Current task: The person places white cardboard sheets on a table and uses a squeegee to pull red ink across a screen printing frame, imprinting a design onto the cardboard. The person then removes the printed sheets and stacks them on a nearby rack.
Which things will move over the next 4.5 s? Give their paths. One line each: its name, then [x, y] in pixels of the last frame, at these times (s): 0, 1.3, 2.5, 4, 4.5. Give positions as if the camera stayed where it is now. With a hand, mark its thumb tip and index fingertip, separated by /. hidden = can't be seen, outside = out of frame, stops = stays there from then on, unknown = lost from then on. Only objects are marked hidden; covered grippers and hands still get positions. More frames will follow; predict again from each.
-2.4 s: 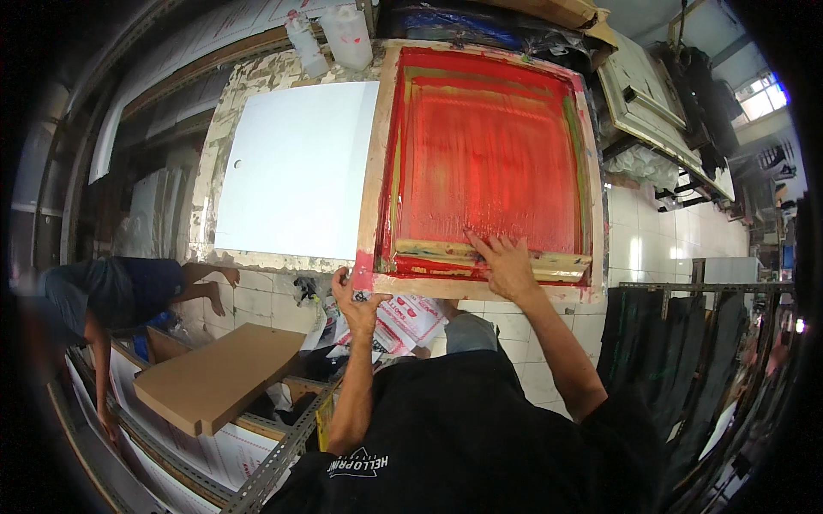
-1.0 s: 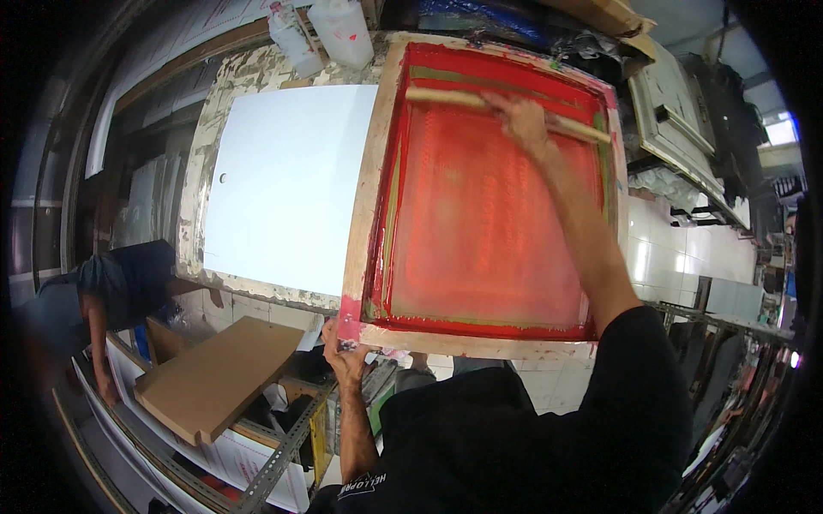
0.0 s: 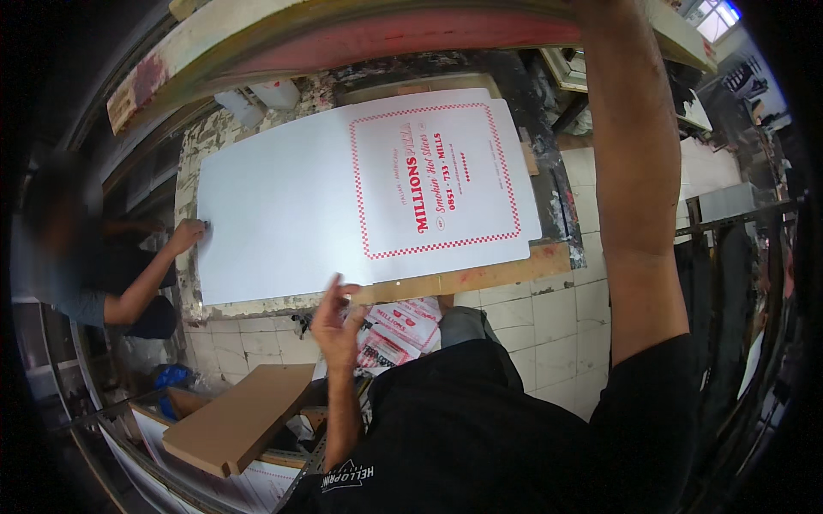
wooden screen printing frame with red ink: [411, 28] [392, 14] [426, 170] [421, 173] [400, 151]
wooden squeegee: hidden hidden [453, 249] [441, 164] [429, 114]
white cardboard sheet: hidden [361, 195] [249, 226] stops
left hand: [365, 309]/[339, 276] [261, 289]/[276, 287] [366, 315]/[335, 296] [344, 319]/[317, 301] [251, 265]/[210, 250]
right hand: outside outside [452, 263]/[432, 231] [431, 169]/[411, 152] [409, 157]/[399, 73]

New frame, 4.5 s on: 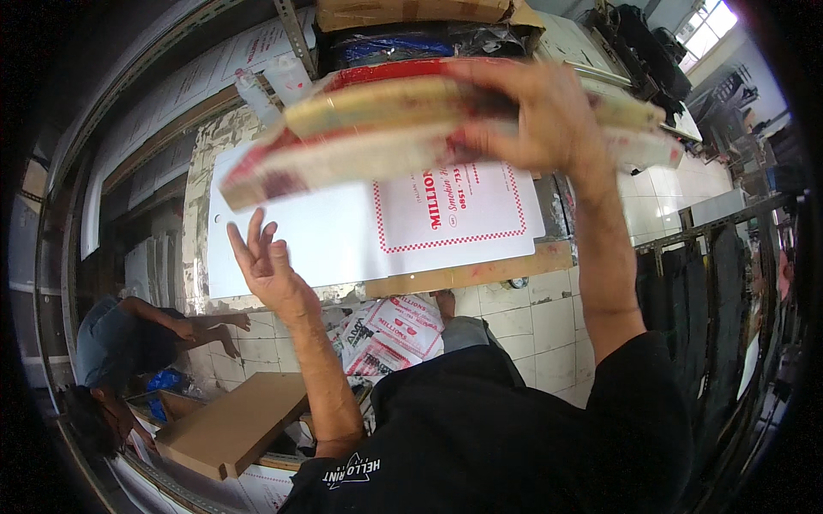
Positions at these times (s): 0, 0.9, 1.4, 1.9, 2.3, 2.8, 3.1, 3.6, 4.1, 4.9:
wooden screen printing frame with red ink: [444, 128] [440, 26] [439, 32] [452, 30] [437, 30] [415, 38] [415, 40] [435, 174] [435, 174] [431, 183]
wooden squeegee: [469, 100] hidden hidden hidden hidden hidden hidden [470, 243] [455, 199] [421, 82]
white cardboard sheet: [366, 218] [375, 193] [372, 196] [355, 182] [182, 249] [182, 249] [182, 249] hidden hidden hidden
white cardboard sheet: hidden hidden hidden hidden [388, 192] [363, 201] [363, 199] [275, 217] stops
left hand: [280, 240]/[235, 227] [280, 271]/[294, 277] [255, 274]/[268, 273] [353, 262]/[314, 226] [372, 264]/[358, 263] [297, 272]/[309, 277] [304, 261]/[302, 275] [371, 305]/[341, 284] [383, 320]/[347, 297] [377, 325]/[347, 310]
right hand: [453, 133]/[445, 68] outside outside outside outside outside outside [454, 250]/[442, 222] [453, 209]/[439, 179] [415, 84]/[402, 70]

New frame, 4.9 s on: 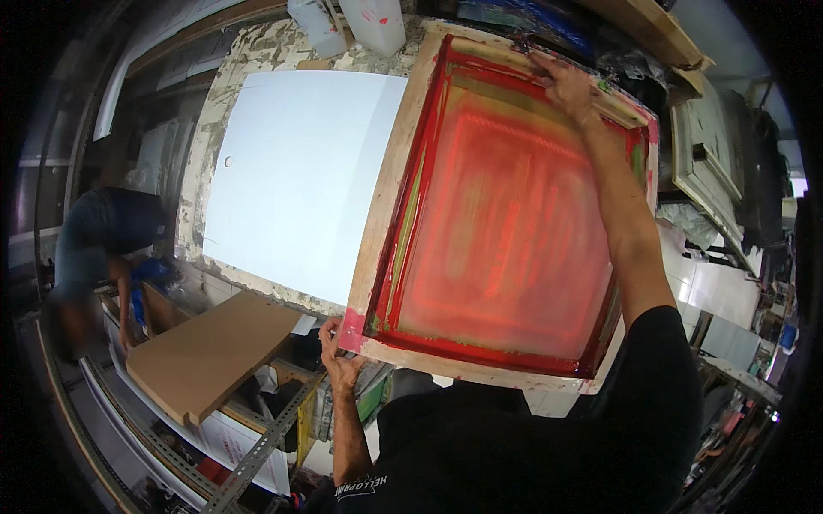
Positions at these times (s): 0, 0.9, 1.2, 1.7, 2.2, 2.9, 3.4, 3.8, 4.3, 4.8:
wooden screen printing frame with red ink: [504, 212] [571, 380] [737, 300] [749, 266] [752, 240] [741, 203] [733, 184] [745, 247] [533, 271] [520, 214]
wooden squeegee: [547, 80] [680, 374] hidden hidden hidden hidden hidden hidden [526, 360] [513, 277]
white cardboard sheet: hidden hidden hidden hidden [578, 290] [578, 290] [424, 211] [429, 212] [276, 210] [276, 210]
left hand: [378, 349]/[351, 321] [340, 396]/[270, 313] [415, 391]/[411, 350] [452, 407]/[470, 363] [464, 406]/[480, 359] [395, 346]/[398, 320] [323, 280]/[328, 275] [323, 288]/[327, 276] [374, 350]/[342, 308] [387, 335]/[357, 303]
right hand: [539, 78]/[531, 53] [643, 391]/[733, 328] unknown

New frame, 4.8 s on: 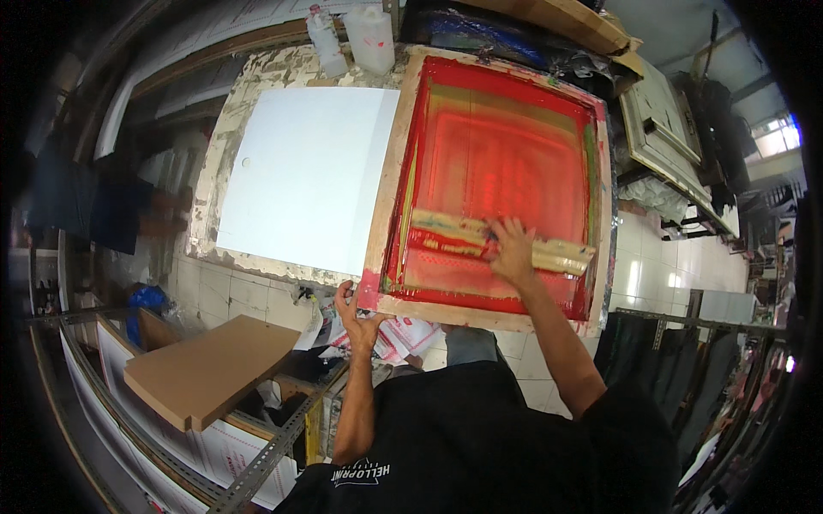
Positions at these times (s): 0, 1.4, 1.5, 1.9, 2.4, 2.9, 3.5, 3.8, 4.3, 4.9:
wooden screen printing frame with red ink: [499, 190] [510, 188] [518, 192] [579, 176] [614, 90] [604, 81] [590, 94] [605, 91] [606, 83] [599, 80]
wooden squeegee: [502, 244] [526, 223] [533, 263] [626, 143] [662, 60] [645, 42] hidden hidden hidden hidden
white cardboard sheet: [311, 177] [311, 177] [311, 177] [417, 206] [423, 189] [425, 192] [425, 197] [391, 226] [173, 261] [173, 261]
white cardboard sheet: hidden hidden hidden hidden hidden hidden [404, 277] [404, 277] [428, 190] [420, 191]
left hand: [394, 315]/[365, 284] [386, 312]/[355, 281] [383, 302]/[352, 273] [309, 227]/[317, 236] [310, 235]/[322, 240] [303, 236]/[312, 252] [299, 243]/[293, 241] [311, 288]/[264, 251] [349, 251]/[346, 253] [338, 245]/[328, 251]
right hand: [493, 250]/[490, 218] [513, 229]/[503, 199] [518, 273]/[512, 236] [598, 159]/[616, 90] [639, 46]/[641, 18] [635, 32]/[635, 15] [654, 53]/[647, 28] [645, 35]/[646, 26] [639, 28]/[638, 14] [637, 27]/[634, 15]

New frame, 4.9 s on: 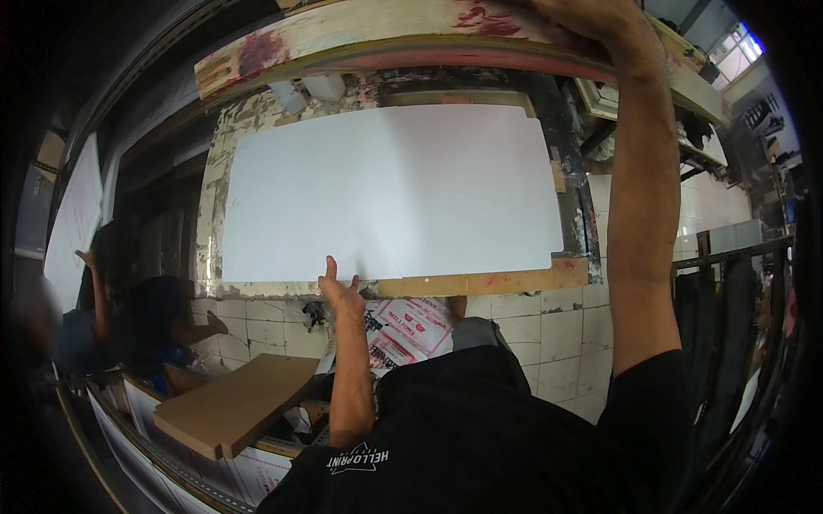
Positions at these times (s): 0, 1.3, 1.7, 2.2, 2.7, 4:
wooden screen printing frame with red ink: [457, 39] [461, 177] [457, 183] [459, 180] [455, 167] [434, 27]
wooden squeegee: hidden [471, 186] [457, 94] [455, 96] [494, 231] hidden
white cardboard sheet: [392, 195] [292, 204] [292, 204] [292, 204] [292, 204] [360, 211]
left hand: [327, 257]/[322, 268] [390, 316]/[360, 295] [386, 322]/[358, 304] [382, 323]/[354, 304] [366, 291]/[327, 264] [286, 286]/[283, 289]
right hand: outside [464, 192]/[455, 165] [451, 101]/[440, 75] [446, 97]/[432, 84] [486, 246]/[474, 211] outside

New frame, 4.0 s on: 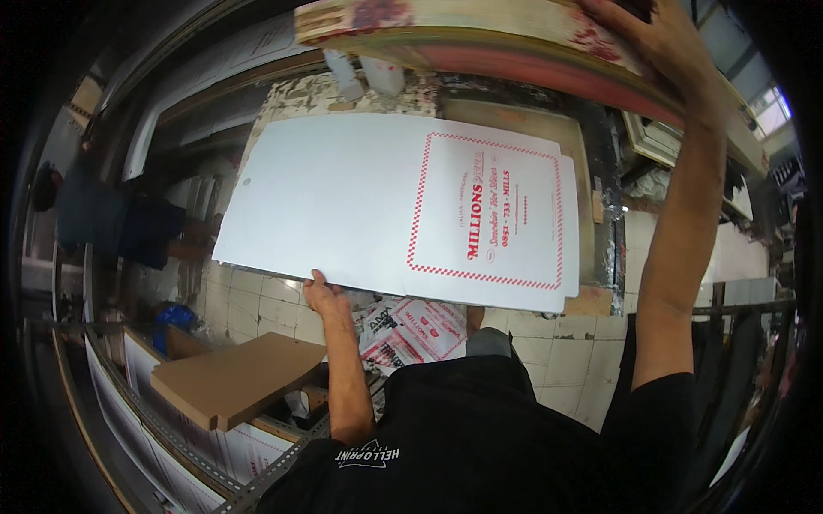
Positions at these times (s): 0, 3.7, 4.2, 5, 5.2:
wooden screen printing frame with red ink: [527, 49] [532, 58] [541, 55] [533, 60] [542, 61]
stack of white and brown cardboard sheets: [237, 375] [205, 377] [144, 380] [381, 276] [377, 275]
left hand: [315, 270]/[311, 272] [154, 371]/[154, 372] [207, 424]/[179, 415] [494, 296]/[459, 286] [335, 302]/[316, 310]
right hand: [585, 3]/outside outside outside outside outside

